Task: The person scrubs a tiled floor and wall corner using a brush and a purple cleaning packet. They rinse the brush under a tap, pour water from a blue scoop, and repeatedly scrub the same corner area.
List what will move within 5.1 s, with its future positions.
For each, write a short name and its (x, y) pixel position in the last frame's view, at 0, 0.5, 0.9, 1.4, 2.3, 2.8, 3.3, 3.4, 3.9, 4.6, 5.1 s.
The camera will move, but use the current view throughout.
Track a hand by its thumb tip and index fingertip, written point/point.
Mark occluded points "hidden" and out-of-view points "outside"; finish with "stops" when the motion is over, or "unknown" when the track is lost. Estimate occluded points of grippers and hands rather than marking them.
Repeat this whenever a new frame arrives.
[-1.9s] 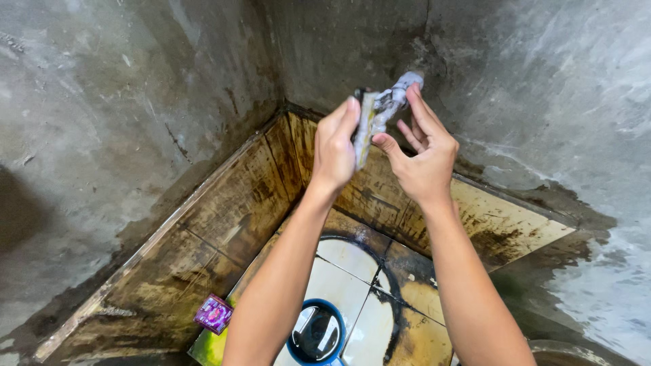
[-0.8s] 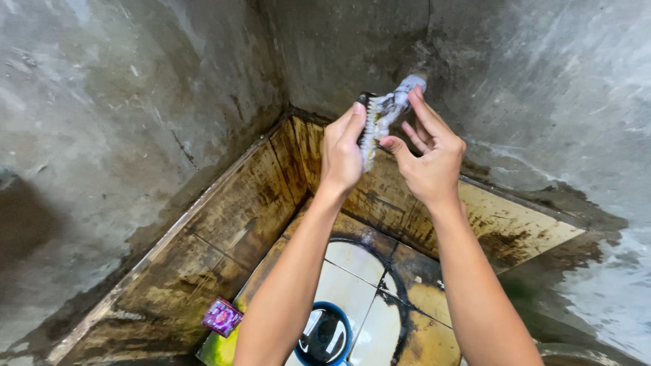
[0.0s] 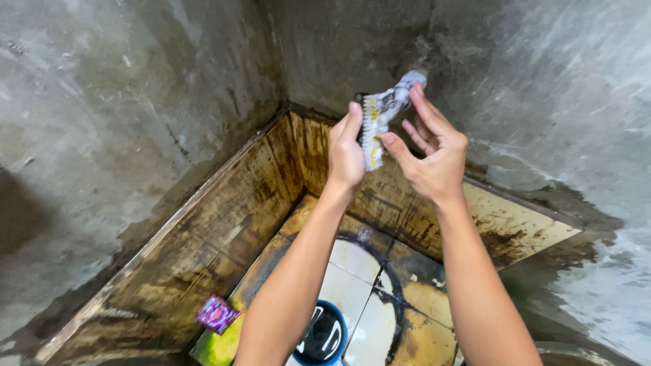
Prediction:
black scrub brush with white and yellow bristles: (369, 130) (360, 151) (375, 153) (395, 143) (406, 147) (399, 145) (411, 143) (406, 144) (385, 138) (381, 141) (401, 145)
left hand: (352, 101)/(383, 101) (329, 145)/(357, 135) (367, 157)/(350, 134) (366, 120)/(362, 114) (374, 119)/(369, 120) (375, 123)/(370, 126) (387, 165)/(367, 126) (381, 169)/(359, 127) (378, 253)/(372, 240) (305, 214)/(328, 191) (306, 205)/(328, 183)
right hand: (386, 136)/(413, 88) (378, 178)/(385, 148) (378, 169)/(387, 147) (393, 152)/(404, 132) (404, 152)/(414, 135) (409, 153)/(413, 138) (420, 154)/(420, 139) (416, 156)/(419, 139) (402, 154)/(406, 138) (402, 155)/(401, 142) (414, 154)/(413, 140)

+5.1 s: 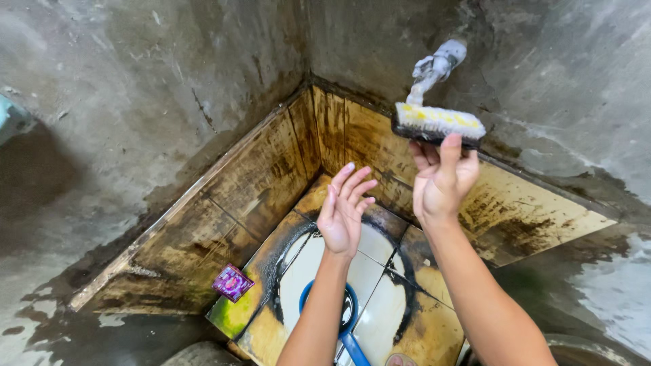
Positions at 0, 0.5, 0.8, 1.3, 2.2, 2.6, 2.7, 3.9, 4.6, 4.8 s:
black scrub brush with white and yellow bristles: (437, 125) (424, 121) (415, 128) (430, 127) (426, 129) (408, 118) (397, 115) (394, 115) (406, 120) (403, 119)
left hand: (330, 183)/(354, 162) (406, 128)/(402, 105) (389, 125)/(400, 105) (399, 124)/(413, 107) (395, 120)/(399, 103) (381, 116)/(387, 97) (378, 116)/(384, 98) (379, 119)/(387, 101) stops
right hand: (452, 135)/(450, 120) (436, 138)/(440, 110) (478, 89)/(486, 57) (464, 77)/(442, 47) (452, 76)/(445, 50) (451, 74)/(446, 47) (456, 74)/(446, 47) stops

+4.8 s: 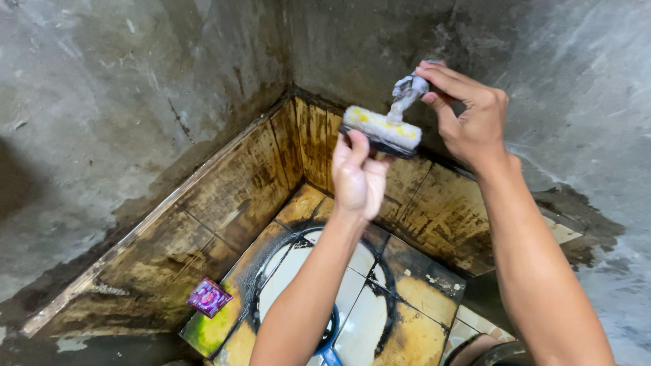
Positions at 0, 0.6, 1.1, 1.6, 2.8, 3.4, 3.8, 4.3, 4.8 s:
black scrub brush with white and yellow bristles: (380, 131) (386, 135) (396, 136) (384, 129) (398, 141) (384, 129) (383, 109) (383, 117) (384, 116)
left hand: (360, 131)/(368, 117) (357, 134)/(367, 117) (364, 134)/(374, 117) (364, 131)/(375, 113) (364, 137)/(370, 120) (380, 108)/(365, 84) (391, 116)/(368, 84) (391, 115)/(364, 81) (372, 117)/(364, 88)

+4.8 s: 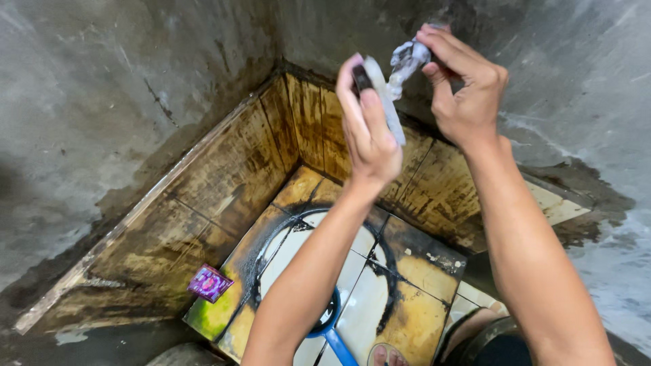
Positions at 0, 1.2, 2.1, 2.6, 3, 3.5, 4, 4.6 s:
black scrub brush with white and yellow bristles: (377, 99) (386, 118) (394, 118) (423, 109) (403, 114) (416, 112) (420, 99) (405, 93)
left hand: (364, 100)/(356, 68) (352, 98)/(394, 94) (375, 104)/(381, 93) (365, 137)/(382, 98) (368, 156)/(382, 99) (364, 160)/(379, 98) (393, 141)/(389, 96) (389, 135)/(389, 99)
right hand: (427, 62)/(422, 41) (418, 88)/(445, 41) (383, 132)/(454, 83) (392, 128)/(467, 82) (390, 133)/(460, 93) (384, 128)/(462, 96) (411, 119)/(443, 83) (404, 113)/(405, 76)

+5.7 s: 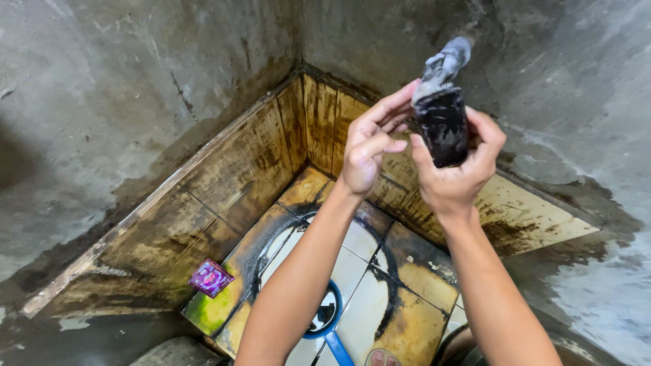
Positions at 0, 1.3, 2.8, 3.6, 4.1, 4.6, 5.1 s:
black scrub brush with white and yellow bristles: (441, 124) (425, 138) (267, 242) (252, 301) (265, 298) (306, 338) outside
blue plastic water scoop: (315, 308) (315, 308) (313, 300) (318, 281) (335, 266) (387, 298) (450, 332)
left hand: (393, 146)/(412, 87) (439, 141)/(416, 90) (246, 232)/(268, 208) (228, 272)/(262, 267) (243, 265)/(275, 264) (289, 305)/(308, 300) (357, 358)/(346, 306)
right hand: (414, 134)/(468, 113) (402, 137)/(450, 135) (313, 312)/(317, 341) (326, 297)/(330, 324) (343, 289)/(338, 319) (397, 356)/outside outside

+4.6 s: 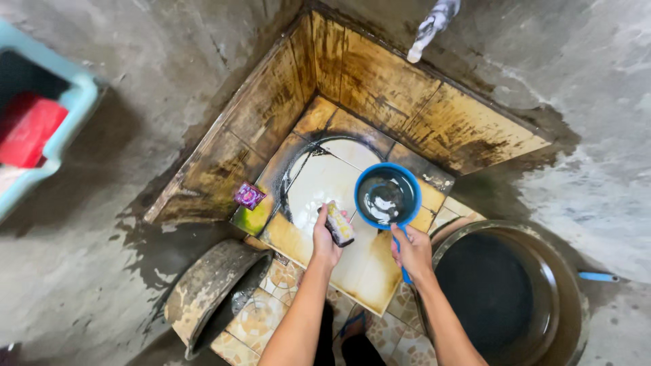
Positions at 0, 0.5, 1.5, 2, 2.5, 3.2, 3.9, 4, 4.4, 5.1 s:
black scrub brush with white and yellow bristles: (337, 224) (365, 230) (365, 42) (366, 46) (370, 43) (368, 47) (370, 41) (370, 42) (367, 43) (370, 57)
blue plastic water scoop: (388, 196) (433, 213) outside outside outside outside outside outside outside outside
left hand: (324, 205)/(335, 202) (372, 223)/(363, 199) (380, 37)/(369, 7) (378, 38)/(372, 19) (383, 36)/(376, 16) (364, 18)/(373, 19) (380, 15)/(375, 12) (382, 16)/(375, 13) (383, 16)/(382, 21) (388, 34)/(385, 35)
right hand: (394, 225)/(393, 241) (434, 245)/(433, 263) (464, 37)/(463, 60) (476, 14)/(478, 37) outside/(477, 14) (473, 26)/(478, 53) outside/(499, 26) outside/(498, 31) (494, 30)/(494, 56) (491, 22)/(515, 40)

